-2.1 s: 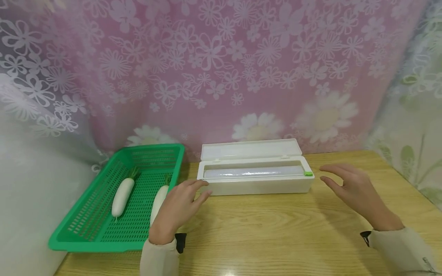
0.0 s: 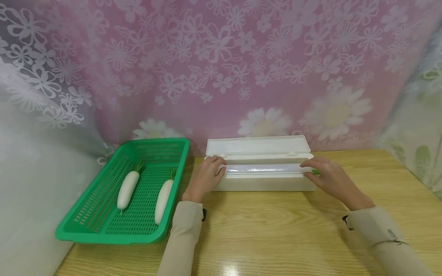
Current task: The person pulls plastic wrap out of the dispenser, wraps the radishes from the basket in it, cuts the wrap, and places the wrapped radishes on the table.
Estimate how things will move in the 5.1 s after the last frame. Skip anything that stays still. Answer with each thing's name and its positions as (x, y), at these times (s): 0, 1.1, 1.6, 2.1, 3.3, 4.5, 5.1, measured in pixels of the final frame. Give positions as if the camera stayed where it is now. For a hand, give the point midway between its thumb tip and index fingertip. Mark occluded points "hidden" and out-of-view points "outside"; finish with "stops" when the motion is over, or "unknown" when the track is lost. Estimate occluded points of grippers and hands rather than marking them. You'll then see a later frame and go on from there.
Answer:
right hand: (306, 173) (305, 172) (305, 168) (304, 165) (306, 161) stops

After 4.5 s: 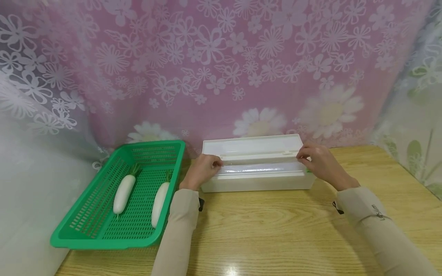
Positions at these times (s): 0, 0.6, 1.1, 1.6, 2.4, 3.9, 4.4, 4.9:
clear plastic wrap: (259, 166) (258, 165) (258, 163) (257, 161) (257, 156) (258, 142) (258, 137) (259, 134)
left hand: (227, 167) (222, 164) (222, 159) (219, 156) (217, 144) (212, 121) (209, 111) (207, 108)
right hand: (301, 161) (302, 158) (303, 154) (304, 149) (308, 139) (319, 112) (322, 101) (327, 96)

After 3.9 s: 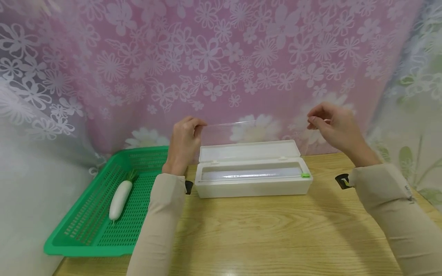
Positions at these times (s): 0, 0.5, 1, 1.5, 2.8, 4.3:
clear plastic wrap: (254, 146) (254, 142) (255, 139) (257, 154) (261, 222) (258, 225)
left hand: (209, 126) (206, 117) (204, 114) (203, 133) (220, 260) outside
right hand: (312, 118) (315, 107) (319, 102) (333, 128) (337, 257) (324, 267)

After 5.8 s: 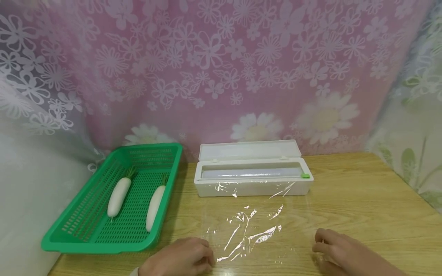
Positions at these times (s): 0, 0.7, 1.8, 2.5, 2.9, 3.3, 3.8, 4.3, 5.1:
white radish with green stalks: (155, 207) (155, 207) (155, 207) (155, 207) (155, 207) (155, 207) (154, 206) (149, 202) (149, 180)
left hand: (216, 266) (182, 221) (163, 190) (156, 185) (161, 187) (164, 190) (166, 192) (164, 192) (163, 170)
right hand: (316, 257) (311, 251) (308, 244) stops

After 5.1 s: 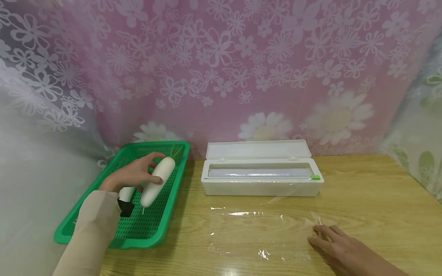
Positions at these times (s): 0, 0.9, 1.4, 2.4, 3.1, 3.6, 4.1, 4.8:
white radish with green stalks: (157, 182) (188, 183) (209, 189) (246, 206) (260, 221) (265, 226) stops
left hand: (171, 168) (201, 173) (223, 180) (259, 203) (273, 220) (276, 224) (276, 227) (276, 229)
right hand: (314, 248) (314, 245) (315, 245) (314, 245) (315, 244) (316, 244) (315, 244) (326, 254)

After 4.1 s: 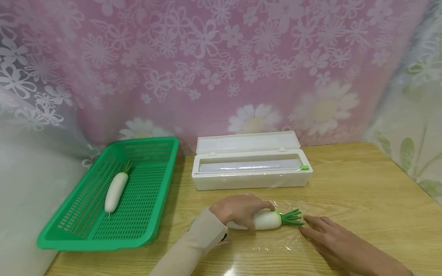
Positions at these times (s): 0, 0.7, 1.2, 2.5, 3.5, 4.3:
clear plastic wrap: (254, 215) (254, 215) (254, 215) (259, 215) (259, 209) (259, 208)
left hand: (267, 219) (267, 220) (255, 213) (214, 248) (213, 233) (219, 222)
right hand: (305, 233) (315, 242) (320, 238) (324, 249) (324, 227) (319, 213)

